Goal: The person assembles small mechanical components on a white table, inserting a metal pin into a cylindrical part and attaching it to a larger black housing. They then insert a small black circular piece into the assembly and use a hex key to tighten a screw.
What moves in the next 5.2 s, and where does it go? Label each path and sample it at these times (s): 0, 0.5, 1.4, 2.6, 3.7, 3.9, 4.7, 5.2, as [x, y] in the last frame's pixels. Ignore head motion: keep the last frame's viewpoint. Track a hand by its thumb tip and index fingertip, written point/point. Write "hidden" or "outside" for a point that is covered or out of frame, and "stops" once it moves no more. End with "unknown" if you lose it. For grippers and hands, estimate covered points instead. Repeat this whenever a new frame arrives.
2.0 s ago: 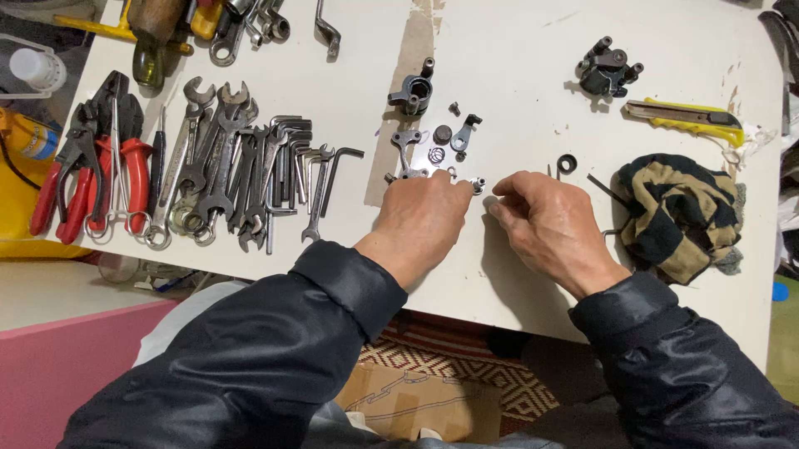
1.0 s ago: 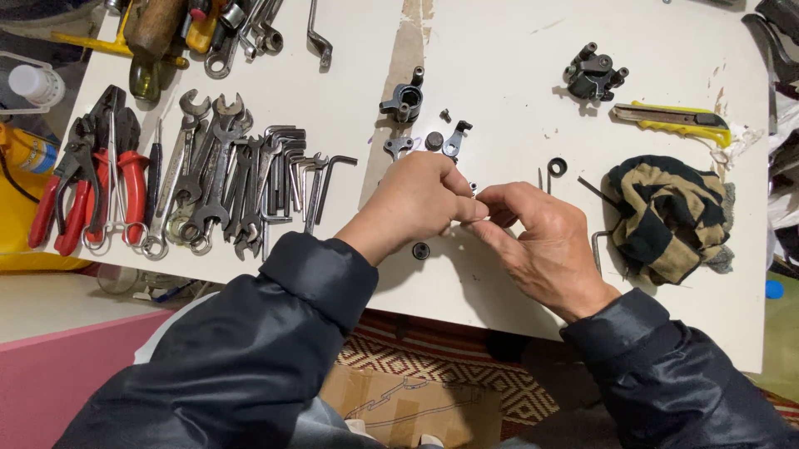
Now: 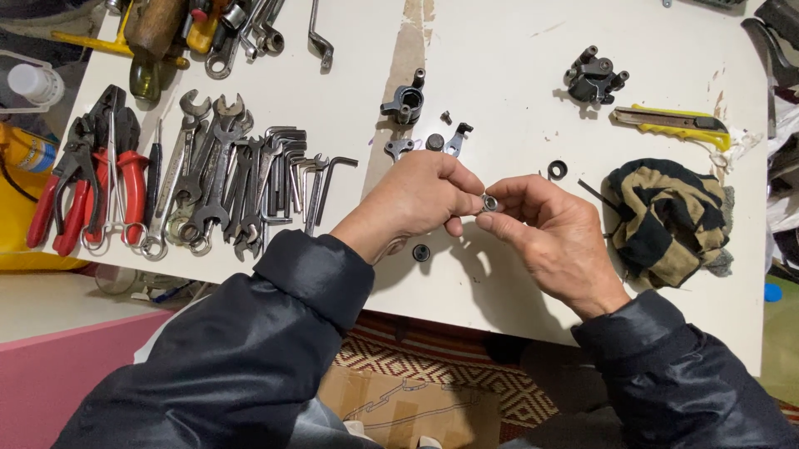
left hand: [477, 203]/[480, 189] [474, 202]/[477, 184] [476, 181]/[475, 170] [486, 169]/[482, 165] [490, 177]/[487, 171] [492, 178]/[488, 171] stops
right hand: [483, 217]/[489, 192] [484, 219]/[486, 192] [490, 208]/[495, 184] [470, 193]/[474, 190] [472, 194]/[485, 201] [479, 199]/[487, 204] [479, 203]/[483, 201] [467, 202]/[471, 187]

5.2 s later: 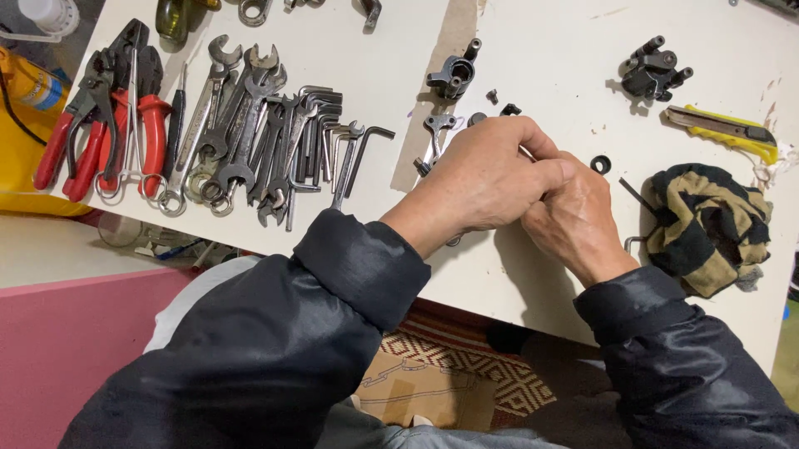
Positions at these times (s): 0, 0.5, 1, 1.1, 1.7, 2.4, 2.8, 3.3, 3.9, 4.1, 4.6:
silver flanged metal pin: hidden hidden hidden [532, 170] [563, 171] [573, 172] [577, 175] [582, 169] [595, 166] [599, 163] [595, 170]
left hand: [561, 170]/[552, 163] [559, 169]/[552, 156] [532, 131]/[524, 125] [516, 128]/[514, 147] [548, 161]/[561, 168] [556, 163]/[566, 169] [558, 165]/[566, 170] [567, 159]/[573, 155] [606, 188]/[599, 155] [605, 172]/[603, 151] [584, 164]/[587, 163]
right hand: [513, 189]/[517, 172] [525, 193]/[525, 180] [516, 181]/[521, 171] [538, 173]/[542, 159] [571, 178]/[572, 163] [572, 186]/[572, 160] [574, 186]/[572, 163] [585, 180]/[582, 156] [612, 177]/[607, 154] [607, 175]/[605, 152] [598, 176]/[595, 159]

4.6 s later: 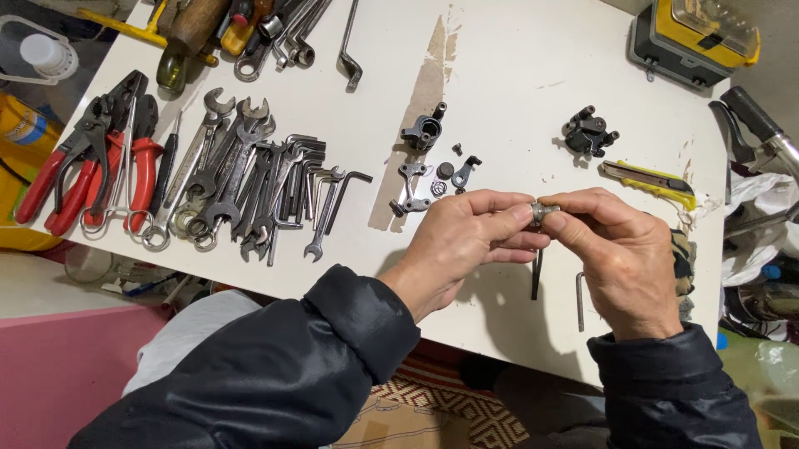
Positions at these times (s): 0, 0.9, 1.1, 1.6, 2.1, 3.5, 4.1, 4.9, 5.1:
silver flanged metal pin: [542, 213] [542, 215] [538, 219] [531, 219] [530, 223] [502, 241] [506, 240] [517, 236] [517, 236]
short cylindrical metal part: [423, 274] [423, 274] [423, 274] [423, 274] [428, 273] [490, 242] [497, 241] [509, 237] [510, 237]
left hand: [532, 209]/[536, 208] [532, 205]/[540, 213] [530, 210]/[533, 214] [487, 197]/[478, 219] [423, 271]/[415, 262] [481, 235]/[485, 232] [489, 236]/[488, 233] [504, 230]/[507, 227] [504, 230]/[507, 228]
right hand: [545, 219]/[542, 205] [543, 220]/[543, 206] [538, 222]/[542, 208] [540, 220]/[542, 212] [541, 226]/[542, 217] [506, 244]/[512, 238] [516, 244]/[516, 237] [525, 241]/[523, 228] [526, 240]/[523, 228]

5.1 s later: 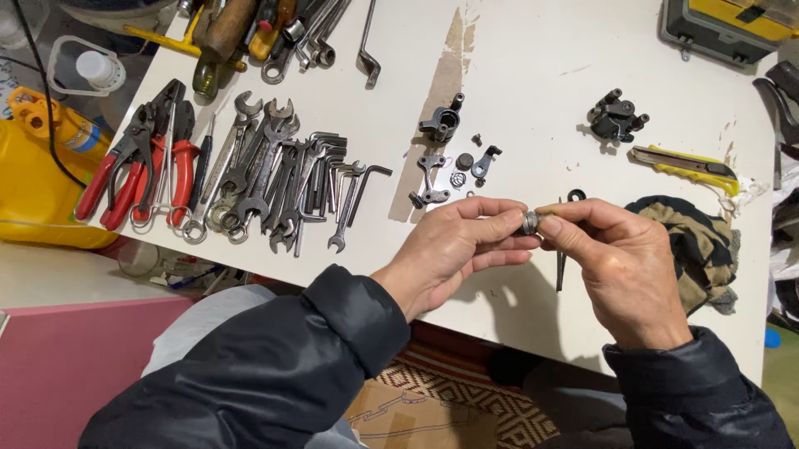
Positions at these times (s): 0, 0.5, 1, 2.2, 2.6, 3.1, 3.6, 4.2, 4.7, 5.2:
silver flanged metal pin: [533, 222] [533, 222] [533, 222] [532, 220] [532, 221] [534, 220] [540, 216] [541, 201] [550, 179] [576, 177]
short cylindrical metal part: [526, 223] [525, 224] [526, 223] [524, 222] [524, 224] [525, 223] [527, 219] [524, 205] [518, 182] [534, 175]
left hand: [519, 216]/[523, 214] [520, 222]/[523, 211] [525, 224]/[522, 212] [520, 217]/[526, 219] [521, 221]/[527, 219] [523, 221]/[525, 218] [523, 219]/[527, 216] [520, 203]/[526, 197] [520, 188]/[543, 174] [540, 185]/[557, 177]
right hand: [543, 226]/[540, 214] [542, 225]/[537, 214] [541, 224]/[537, 215] [538, 223]/[540, 217] [541, 224]/[541, 216] [540, 226]/[541, 215] [543, 228]/[540, 211] [544, 214]/[531, 177] [437, 144]/[460, 104] [412, 143]/[436, 99]

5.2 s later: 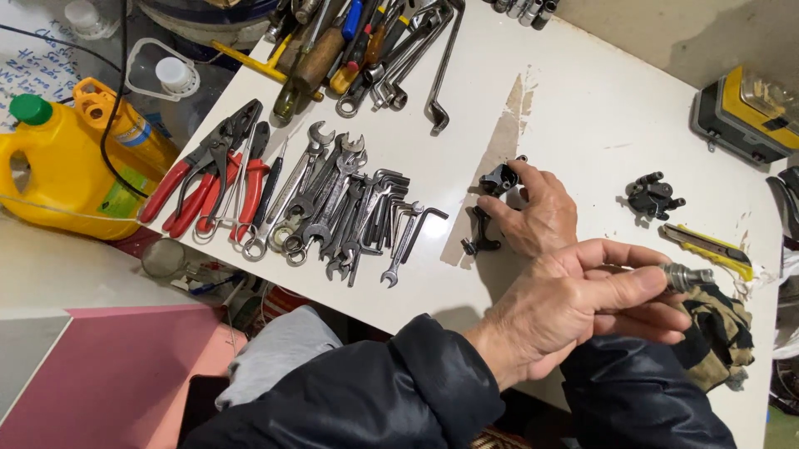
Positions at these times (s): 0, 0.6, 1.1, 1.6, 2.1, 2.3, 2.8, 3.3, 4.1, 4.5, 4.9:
silver flanged metal pin: [693, 277] [704, 280] [700, 275] [718, 264] [694, 260] [699, 260] [706, 244] [717, 235] [700, 221] [713, 230] [707, 232]
short cylindrical metal part: [674, 277] [684, 280] [680, 274] [699, 265] [682, 262] [688, 263] [696, 248] [708, 242] [691, 229] [703, 238] [699, 239]
black caliper housing: [502, 178] [517, 182] [647, 223] [718, 300] [717, 305] [719, 304] [700, 307] [660, 307] [652, 289] [658, 294] [665, 291]
left hand: [659, 279]/[666, 270] [667, 281]/[675, 271] [671, 276]/[683, 259] [690, 266]/[695, 253] [679, 263]/[680, 250] [683, 265]/[683, 252] [693, 250]/[691, 235] [697, 240]/[699, 235] [682, 228]/[681, 221] [693, 236]/[690, 227] [687, 231]/[699, 227]
right hand: [484, 198]/[510, 161] [506, 191]/[516, 160] [653, 272]/[681, 208] [730, 331]/outside [734, 338]/outside [737, 336]/outside [741, 346]/[780, 295] [698, 339]/[725, 310] [663, 339]/[724, 282] [676, 329]/[729, 277] [699, 339]/[740, 287]

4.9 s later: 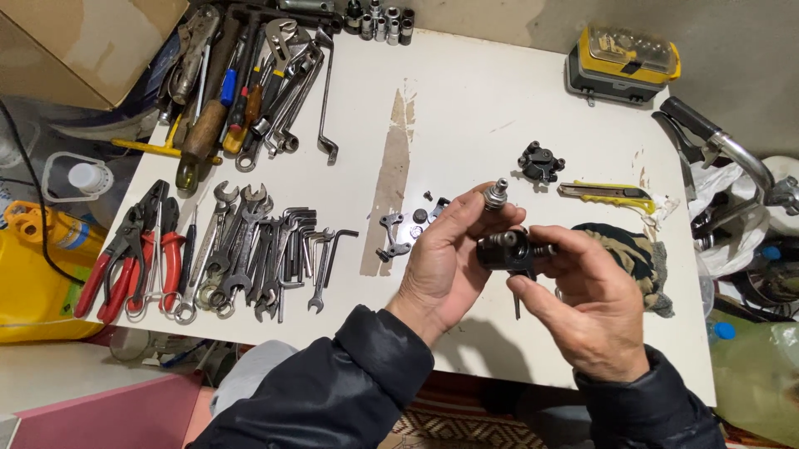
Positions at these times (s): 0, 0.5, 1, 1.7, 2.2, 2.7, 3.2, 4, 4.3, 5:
silver flanged metal pin: [497, 193] [513, 213] hidden hidden hidden [520, 255] [514, 262] stops
short cylindrical metal part: [493, 201] [505, 218] hidden hidden hidden hidden hidden hidden hidden hidden
black caliper housing: [507, 249] [558, 232] [554, 237] [540, 245] [527, 252] [522, 259] [516, 265] stops
left hand: [478, 198]/[494, 190] [494, 207]/[513, 216] [514, 227]/[538, 228] [506, 234]/[511, 236] [498, 235]/[512, 248] [494, 239]/[512, 257] [490, 245]/[510, 261] [492, 252]/[498, 258] [491, 253]/[499, 250] [493, 254]/[499, 245]
right hand: [516, 285]/[533, 232] [566, 269]/[609, 212] [569, 272]/[602, 214] [552, 276]/[579, 225] [541, 279]/[559, 231] [534, 283]/[546, 241] [531, 287]/[540, 244] [529, 291]/[538, 248] stops

